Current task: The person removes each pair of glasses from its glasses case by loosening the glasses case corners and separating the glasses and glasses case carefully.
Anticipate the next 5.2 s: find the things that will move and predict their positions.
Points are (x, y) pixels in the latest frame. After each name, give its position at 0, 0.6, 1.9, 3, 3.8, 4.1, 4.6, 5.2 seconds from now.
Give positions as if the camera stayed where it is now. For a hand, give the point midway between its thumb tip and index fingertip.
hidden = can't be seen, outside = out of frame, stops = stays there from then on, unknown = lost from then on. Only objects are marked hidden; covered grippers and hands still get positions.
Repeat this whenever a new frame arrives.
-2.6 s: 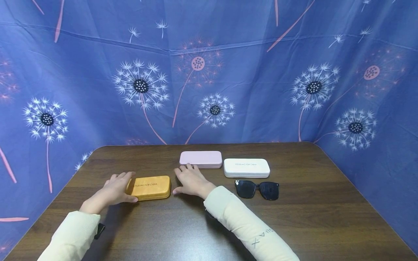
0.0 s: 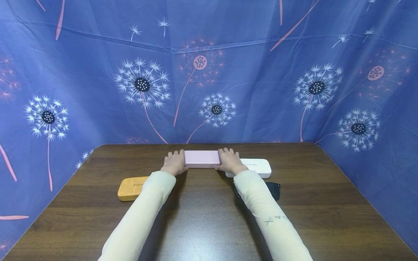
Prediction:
pink glasses case: (202, 159) (203, 159) (204, 157) (207, 176) (208, 191) (208, 192) stops
left hand: (188, 161) (190, 162) (189, 159) (190, 178) (191, 193) (190, 195) (191, 197) (191, 200)
right hand: (220, 162) (220, 161) (221, 158) (226, 177) (227, 192) (227, 193) (228, 195) (228, 197)

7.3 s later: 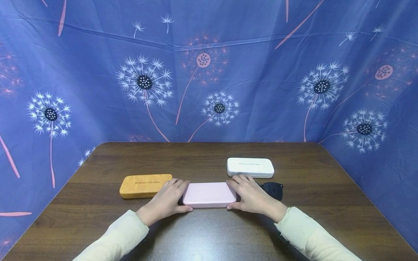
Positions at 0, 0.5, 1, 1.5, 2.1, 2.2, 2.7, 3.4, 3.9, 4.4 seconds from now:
right hand: (230, 197) (231, 197) (232, 199) (232, 198) (232, 197) (233, 197) (233, 194) (232, 191) (233, 188) (234, 178)

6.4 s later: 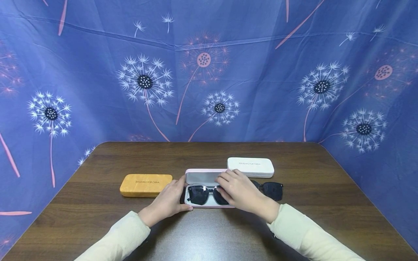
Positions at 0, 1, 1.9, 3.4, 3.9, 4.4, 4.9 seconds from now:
black sunglasses: (210, 194) (210, 194) (210, 194) (218, 193) (230, 192) (242, 192) (255, 194)
right hand: (220, 187) (215, 196) (214, 195) (222, 191) (235, 192) (248, 191) (262, 194)

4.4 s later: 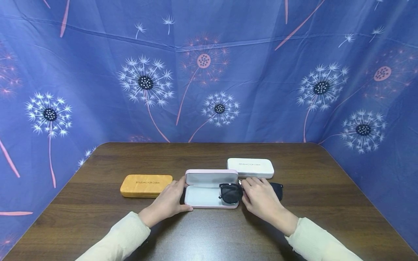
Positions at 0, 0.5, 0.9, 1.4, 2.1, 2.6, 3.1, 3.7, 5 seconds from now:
black sunglasses: (243, 193) (256, 195) (262, 198) (265, 203) (266, 207) stops
right hand: (249, 191) (263, 195) (268, 197) (271, 201) (272, 207) (273, 210) (272, 208) (257, 190) (233, 171)

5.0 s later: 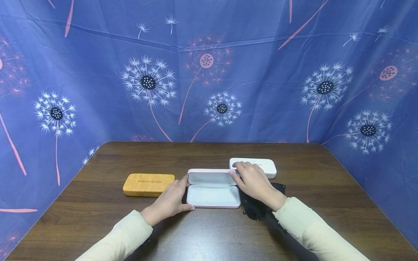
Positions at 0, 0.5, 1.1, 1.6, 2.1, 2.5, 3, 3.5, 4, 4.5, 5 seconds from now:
right hand: (235, 171) (232, 170) (230, 171) (230, 173) (229, 173) (230, 177) (232, 183) (231, 188) (231, 192) (231, 200) (231, 202)

